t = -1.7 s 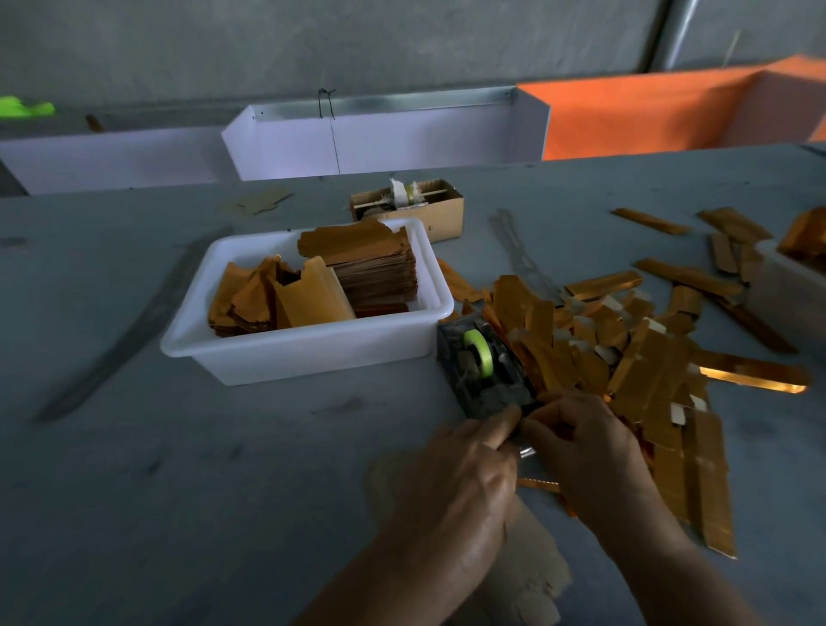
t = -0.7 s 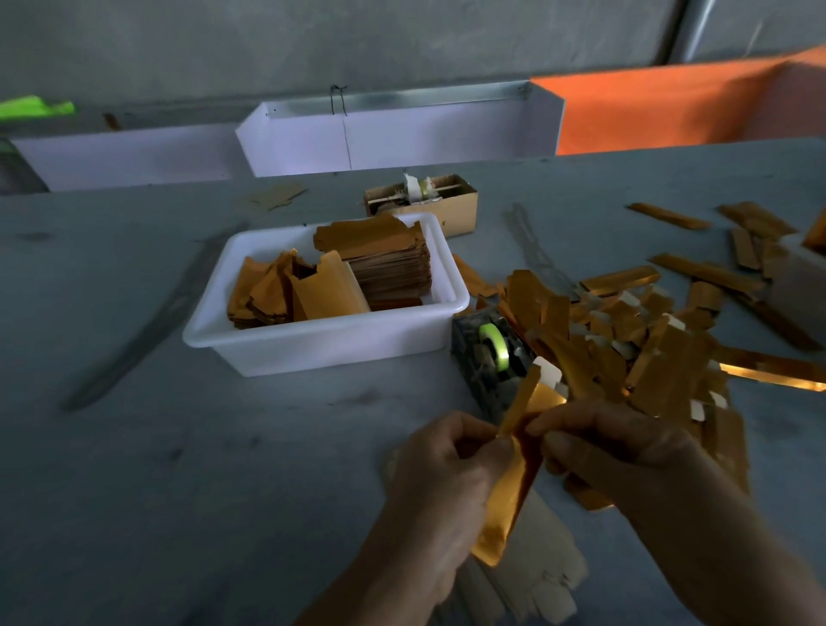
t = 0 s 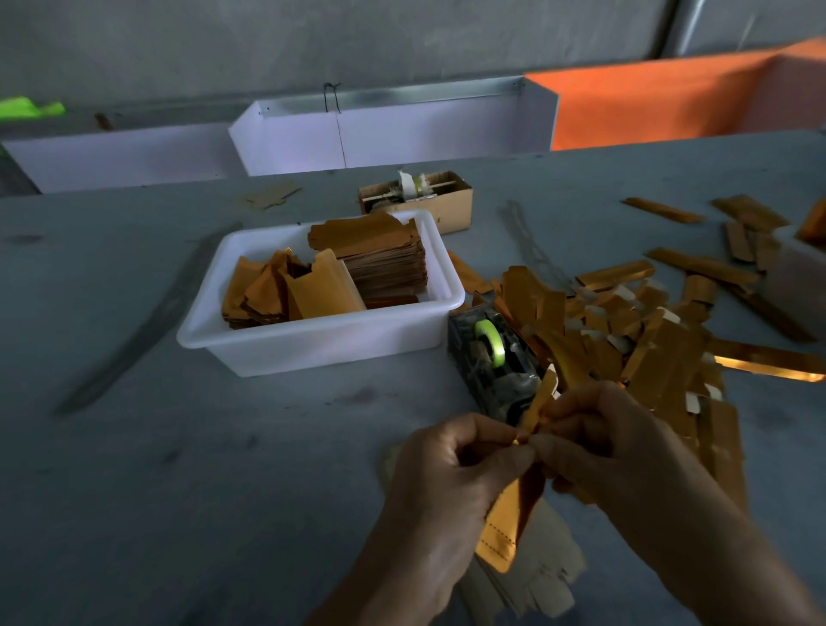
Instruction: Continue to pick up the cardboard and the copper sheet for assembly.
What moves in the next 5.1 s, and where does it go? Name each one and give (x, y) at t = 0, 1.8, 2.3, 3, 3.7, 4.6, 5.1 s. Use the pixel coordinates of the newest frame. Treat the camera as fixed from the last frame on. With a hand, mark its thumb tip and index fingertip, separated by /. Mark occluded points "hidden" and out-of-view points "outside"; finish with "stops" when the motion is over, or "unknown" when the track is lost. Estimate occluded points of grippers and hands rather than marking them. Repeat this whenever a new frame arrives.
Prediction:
copper foil cardboard box blank: (519, 475) (729, 364) stops
copper foil cardboard box blank: hidden (493, 510) (447, 487) (450, 453) (456, 457) (465, 475) (491, 487)
left hand: (531, 446)/(535, 443) (454, 488)/(427, 436) (437, 457)/(407, 445) (420, 393)/(428, 412) (472, 452)/(452, 425) (464, 454)/(485, 456) (483, 461)/(493, 455)
right hand: (527, 442)/(541, 418) (592, 413)/(583, 386) (460, 613)/(455, 533) (473, 493)/(473, 468) (478, 484)/(488, 454) (479, 480)/(480, 447) (483, 449)/(475, 445)

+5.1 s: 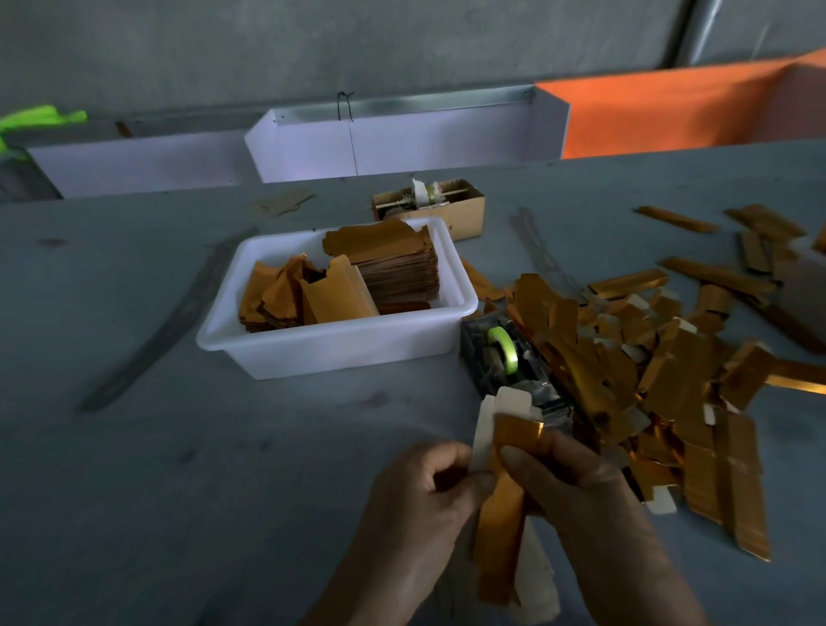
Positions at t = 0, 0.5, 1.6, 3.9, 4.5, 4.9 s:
copper foil cardboard box blank: (505, 493) (516, 457) (510, 483) (571, 466) (537, 466) (538, 469)
left hand: (497, 467)/(506, 461) (493, 488)/(487, 469) (493, 473)/(497, 474) (532, 449)/(539, 445) (527, 454)/(532, 451) (536, 456)/(542, 452)
right hand: (497, 455)/(489, 451) (493, 453)/(489, 445) (543, 406)/(517, 430) (608, 385)/(605, 396) (540, 454)/(520, 458) (532, 454)/(557, 425)

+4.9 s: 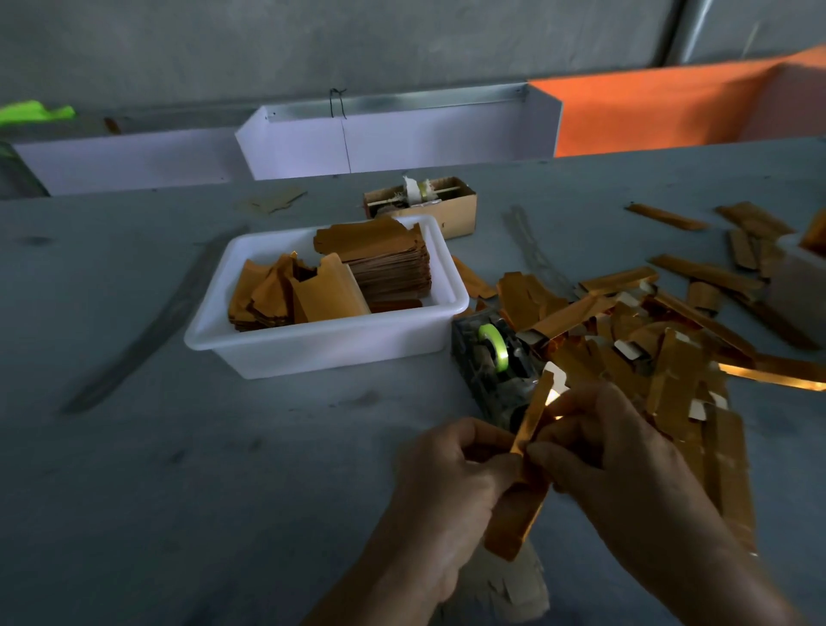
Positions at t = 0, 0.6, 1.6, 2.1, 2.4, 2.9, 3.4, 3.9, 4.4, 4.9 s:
copper foil cardboard box blank: (527, 467) (540, 445) (566, 426) (646, 363) stops
copper foil cardboard box blank: hidden hidden (490, 532) (474, 516) (450, 482) (466, 466) (473, 467) (500, 504) (497, 464) (499, 483)
left hand: (526, 454)/(531, 450) (512, 433)/(526, 452) (467, 438)/(477, 418) (463, 498)/(422, 424) (446, 471)/(423, 411) (473, 468)/(467, 450) (498, 453)/(502, 483) (509, 493)/(507, 474) (465, 465)/(475, 439) (479, 514)/(497, 468)
right hand: (521, 452)/(546, 422) (522, 436)/(548, 409) (569, 414)/(559, 409) (617, 400)/(623, 358) (522, 477)/(512, 451) (491, 486)/(484, 481) (485, 473)/(484, 465) (495, 463)/(480, 457) (489, 458)/(480, 446) (499, 446)/(493, 460)

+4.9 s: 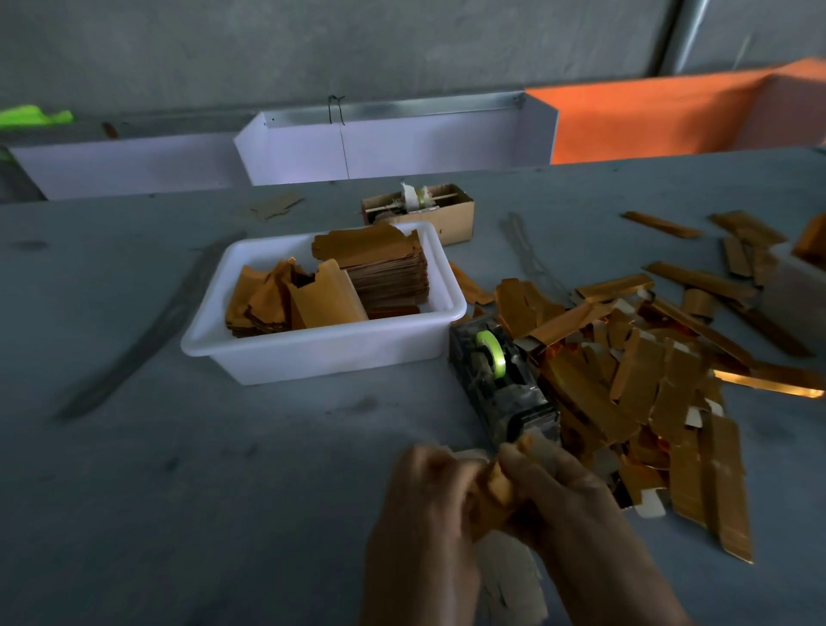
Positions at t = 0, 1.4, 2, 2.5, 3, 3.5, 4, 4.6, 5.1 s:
copper foil cardboard box blank: (496, 490) (541, 488) (543, 486) (546, 484) (512, 440) (513, 446) (525, 443) (533, 429) (530, 430)
left hand: (476, 522)/(494, 475) (510, 448)/(528, 423) unknown
right hand: (497, 453)/(490, 467) (521, 383)/(514, 391) unknown

